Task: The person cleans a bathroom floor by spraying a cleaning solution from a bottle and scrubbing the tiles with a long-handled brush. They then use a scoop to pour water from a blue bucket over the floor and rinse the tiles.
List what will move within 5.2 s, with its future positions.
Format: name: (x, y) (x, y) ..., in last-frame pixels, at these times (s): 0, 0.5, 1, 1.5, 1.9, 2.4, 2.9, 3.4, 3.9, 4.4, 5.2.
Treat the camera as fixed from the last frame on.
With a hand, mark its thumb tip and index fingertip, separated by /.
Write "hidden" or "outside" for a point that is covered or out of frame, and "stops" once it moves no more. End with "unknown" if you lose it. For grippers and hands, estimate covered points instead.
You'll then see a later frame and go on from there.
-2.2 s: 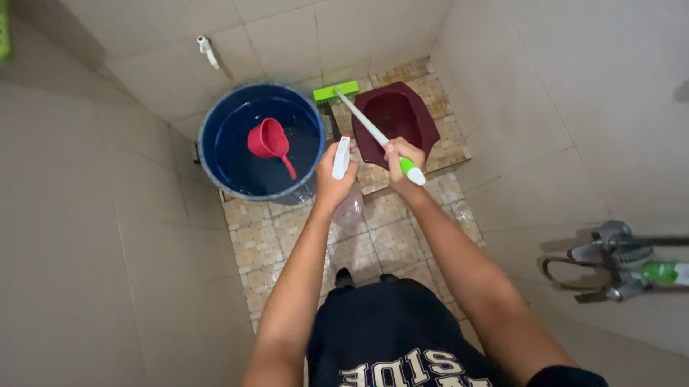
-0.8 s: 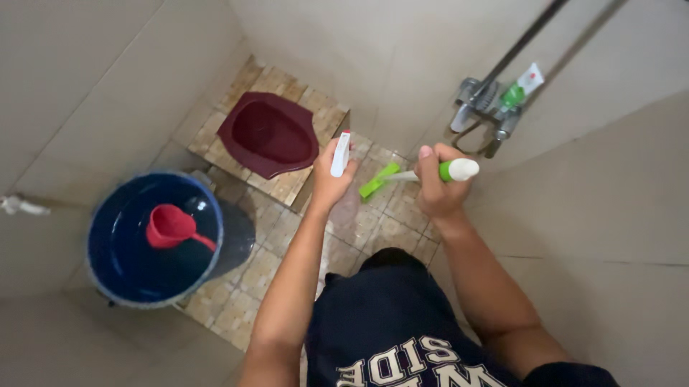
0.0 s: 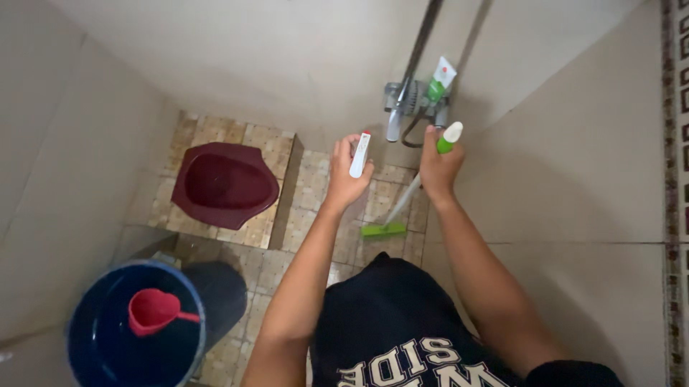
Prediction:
clear spray bottle with white trigger: (357, 170) (389, 135) (398, 110) (399, 104) (399, 105) (398, 106) (401, 106) (401, 109) (405, 109) (403, 111) (410, 109)
green and white long-handled brush: (412, 188) (429, 167) (431, 154) (424, 144) (420, 138) (420, 137) (421, 138) (421, 140) (421, 139) (420, 139) (434, 132)
left hand: (368, 163)/(359, 138) (407, 121)/(394, 103) (422, 101)/(406, 79) (416, 96)/(406, 72) (416, 93)/(403, 67) (413, 94)/(404, 76) (417, 94)/(407, 71) (413, 93)/(407, 80) (418, 98)/(409, 77) (416, 103)/(403, 77) (306, 204)/(283, 201)
right hand: (431, 128)/(431, 148) (451, 106)/(450, 123) (458, 106)/(463, 101) (443, 100)/(456, 86) (437, 93)/(453, 74) (438, 94)/(449, 81) (439, 97)/(450, 83) (437, 108)/(450, 93) (438, 111)/(453, 97) (431, 122)/(444, 111) (331, 198)/(328, 194)

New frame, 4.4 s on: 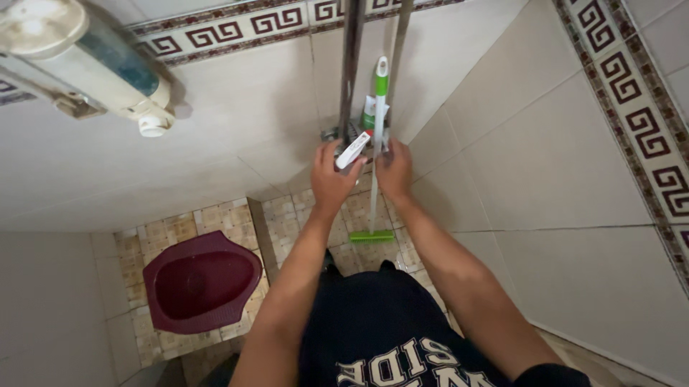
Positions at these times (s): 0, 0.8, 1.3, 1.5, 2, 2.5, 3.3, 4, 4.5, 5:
green and white long-handled brush: (376, 170) (425, 99) stops
left hand: (365, 160)/(341, 140) (307, 300)/(284, 309) outside outside outside outside outside outside stops
right hand: (381, 155)/(388, 140) (321, 262)/(315, 260) (282, 367)/(279, 365) outside outside outside outside outside outside outside

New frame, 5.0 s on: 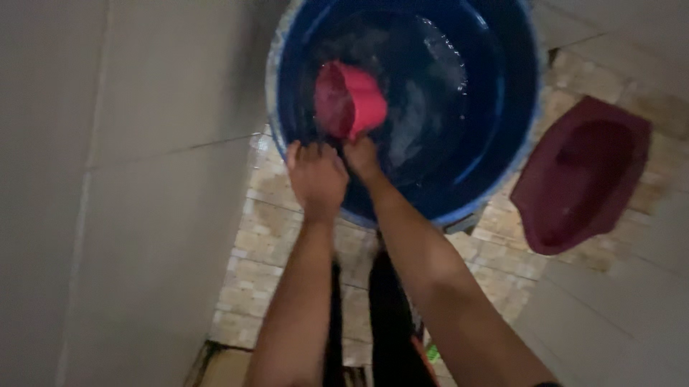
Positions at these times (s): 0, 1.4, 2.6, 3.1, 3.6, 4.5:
pink plastic water scoop: (350, 103) (462, 332) outside (593, 304) (384, 121) (361, 133)
left hand: (331, 151)/(328, 153) (425, 275)/(422, 280) (472, 331)/(472, 336) (405, 208)/(412, 219) (285, 181)/(291, 174) (280, 231)/(281, 218)
right hand: (343, 135)/(348, 134) (448, 317)/(451, 318) outside (493, 349)/(509, 333) (360, 188)/(372, 173) (367, 208)/(370, 213)

